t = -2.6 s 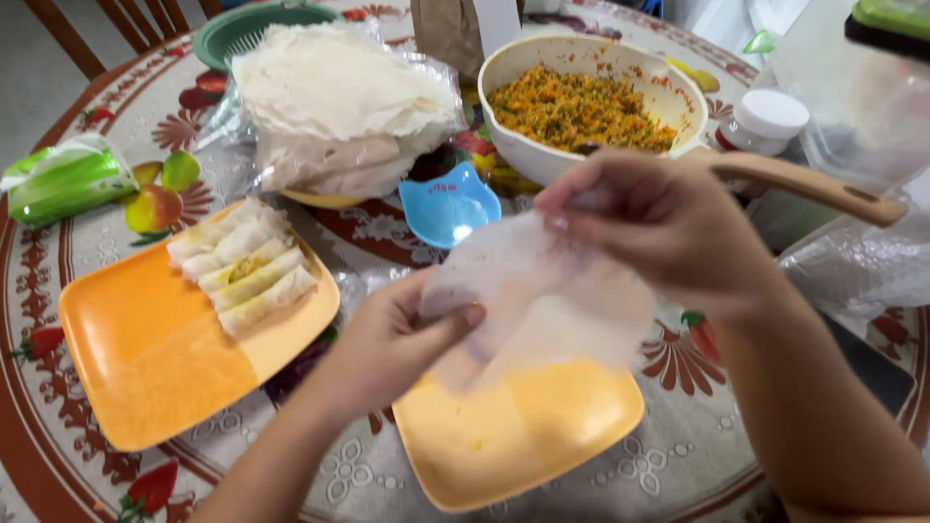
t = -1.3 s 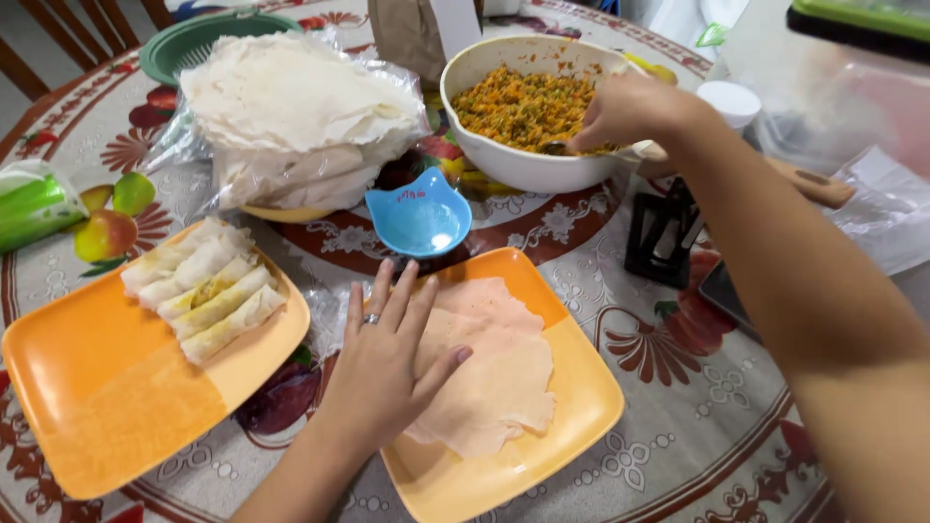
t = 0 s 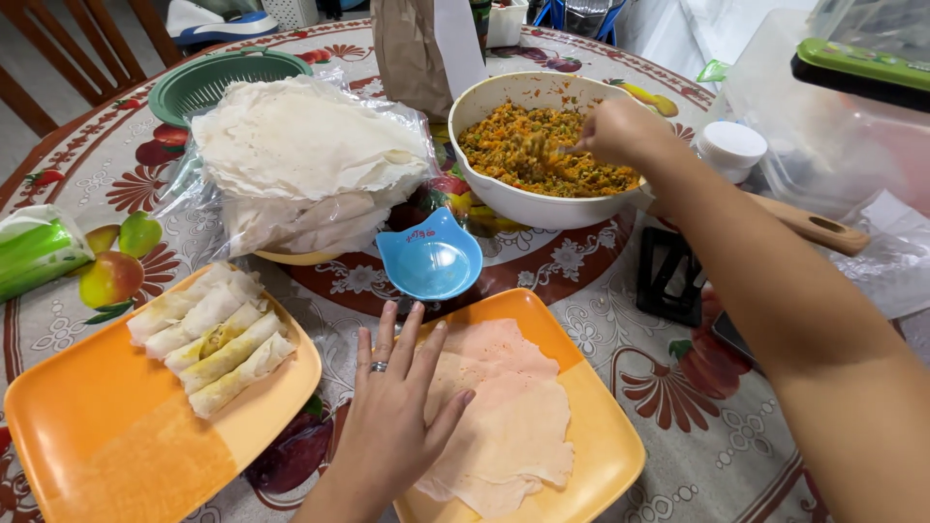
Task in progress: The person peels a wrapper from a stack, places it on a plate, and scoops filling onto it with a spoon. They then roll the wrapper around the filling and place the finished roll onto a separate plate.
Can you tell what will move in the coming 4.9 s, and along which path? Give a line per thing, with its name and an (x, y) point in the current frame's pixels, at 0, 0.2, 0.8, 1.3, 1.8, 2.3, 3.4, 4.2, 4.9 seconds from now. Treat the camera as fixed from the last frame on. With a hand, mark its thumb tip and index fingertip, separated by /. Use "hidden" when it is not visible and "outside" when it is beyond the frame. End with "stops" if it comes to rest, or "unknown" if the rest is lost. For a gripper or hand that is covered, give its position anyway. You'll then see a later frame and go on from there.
thin white spring roll wrapper: (491, 414) (491, 417) (485, 403) (482, 437) (490, 426) (488, 419) (495, 425) (491, 418) (480, 413)
metal spoon: (558, 151) (572, 138) (583, 130) (538, 392) (550, 438) (551, 433) (561, 412) (532, 423) (573, 312)
spoonful of orange vegetable filling: hidden (540, 143) (540, 121) (499, 388) (505, 436) (508, 444) (504, 451) (502, 454) (507, 445)
left hand: (465, 396)/(437, 325) (454, 413)/(433, 334) (436, 448)/(410, 374) (457, 413)/(421, 320) (508, 472)/(493, 352) (490, 483)/(473, 440) (510, 482)/(482, 408) (487, 498)/(474, 417) (474, 503)/(469, 496)
right hand: (585, 146)/(584, 145) (594, 134)/(599, 139) (612, 131)/(613, 131) (587, 389)/(583, 381) (602, 453)/(596, 435) (624, 442)/(607, 427) (627, 423)/(614, 412) (599, 431)/(589, 418) (645, 327)/(633, 311)

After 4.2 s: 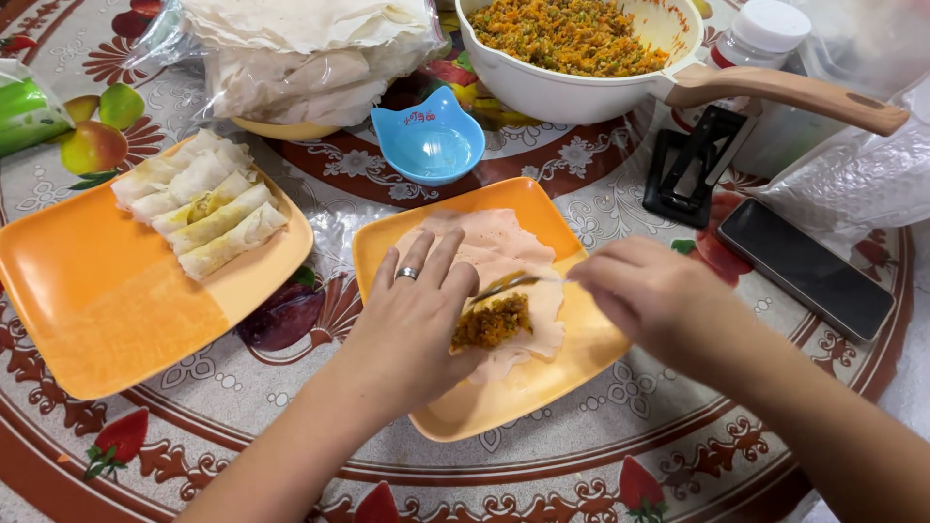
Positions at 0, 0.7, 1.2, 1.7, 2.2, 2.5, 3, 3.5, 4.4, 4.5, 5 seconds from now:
thin white spring roll wrapper: (484, 288) (473, 281) (471, 280) (467, 276) (471, 281) (475, 282) (466, 282) (471, 274) (467, 266) (464, 264) (458, 261)
metal spoon: (523, 280) (574, 178) (577, 59) (610, 72) stops
left hand: (475, 359)/(467, 282) (462, 358)/(458, 351) (456, 362)/(449, 359) (456, 340)/(455, 341) (469, 348)/(457, 313) (469, 356)/(451, 326) (468, 374)/(465, 369) (462, 341)/(455, 339) (474, 334)/(460, 326) (473, 329)/(460, 318) (455, 298)/(445, 296)
right hand: (589, 294)/(580, 282) (647, 195)/(637, 180) (609, 47)/(606, 49) (549, 325)/(534, 292) (515, 346)/(489, 298) (514, 347)/(502, 308) (535, 321)/(523, 309) (527, 352)/(527, 332) (513, 329)/(502, 307) (510, 324)/(501, 304) (488, 287)/(481, 278)

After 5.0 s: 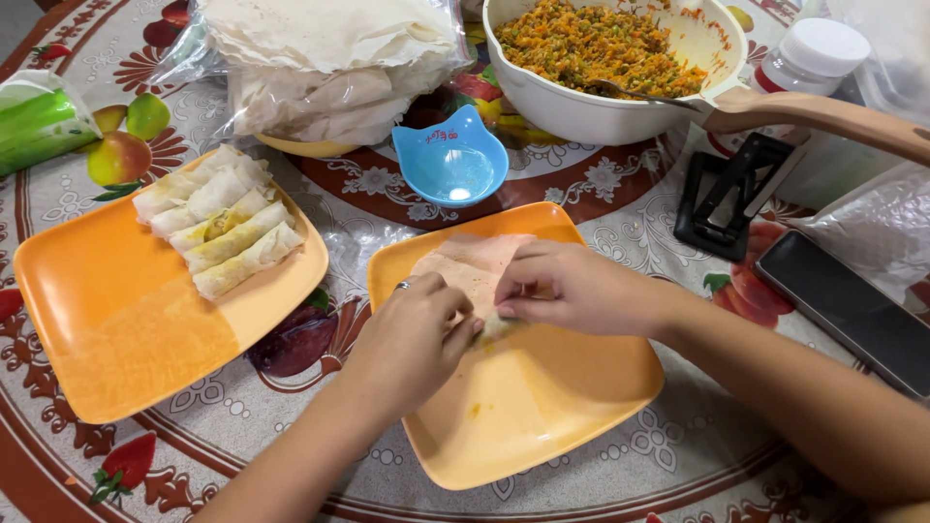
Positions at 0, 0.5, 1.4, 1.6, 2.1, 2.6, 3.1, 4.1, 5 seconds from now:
thin white spring roll wrapper: (481, 288) (464, 295) (485, 282) (485, 283) (488, 284) (487, 284) (474, 287) (476, 278) (480, 312)
left hand: (476, 327)/(466, 324) (432, 372)/(426, 353) (484, 340)/(476, 321) (481, 339)/(465, 335) (456, 371)/(477, 332) (467, 374)/(481, 330) (475, 369)/(479, 336) (455, 311)/(456, 293) (459, 371)/(460, 342)
right hand: (512, 318)/(505, 307) (512, 341)/(487, 335) (517, 337)/(516, 311) (523, 339)/(516, 313) (556, 332)/(534, 312) (558, 336)/(535, 307) (541, 344)/(524, 325) (514, 294)/(509, 283) (523, 348)/(507, 322)

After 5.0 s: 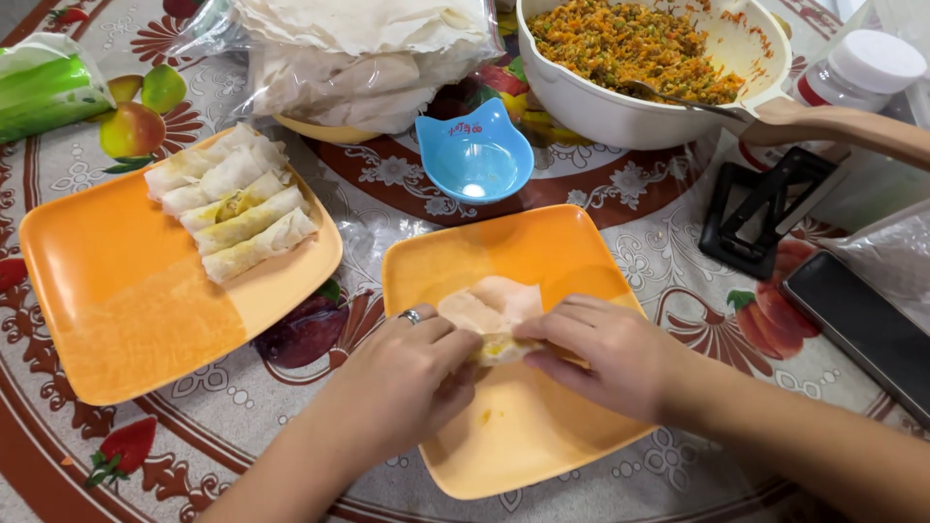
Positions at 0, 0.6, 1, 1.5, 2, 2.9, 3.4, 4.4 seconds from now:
left hand: (467, 383)/(471, 353) (471, 352)/(470, 339) (505, 414)/(509, 360) (565, 475)/(505, 357) (561, 476)/(503, 352) (559, 476)/(500, 362) stops
right hand: (535, 363)/(520, 335) (532, 344)/(523, 333) (528, 344)/(525, 339) (476, 228)/(479, 192) (483, 285)/(465, 294) (466, 194)/(480, 202) (536, 338)/(497, 325) (499, 202)/(486, 198)

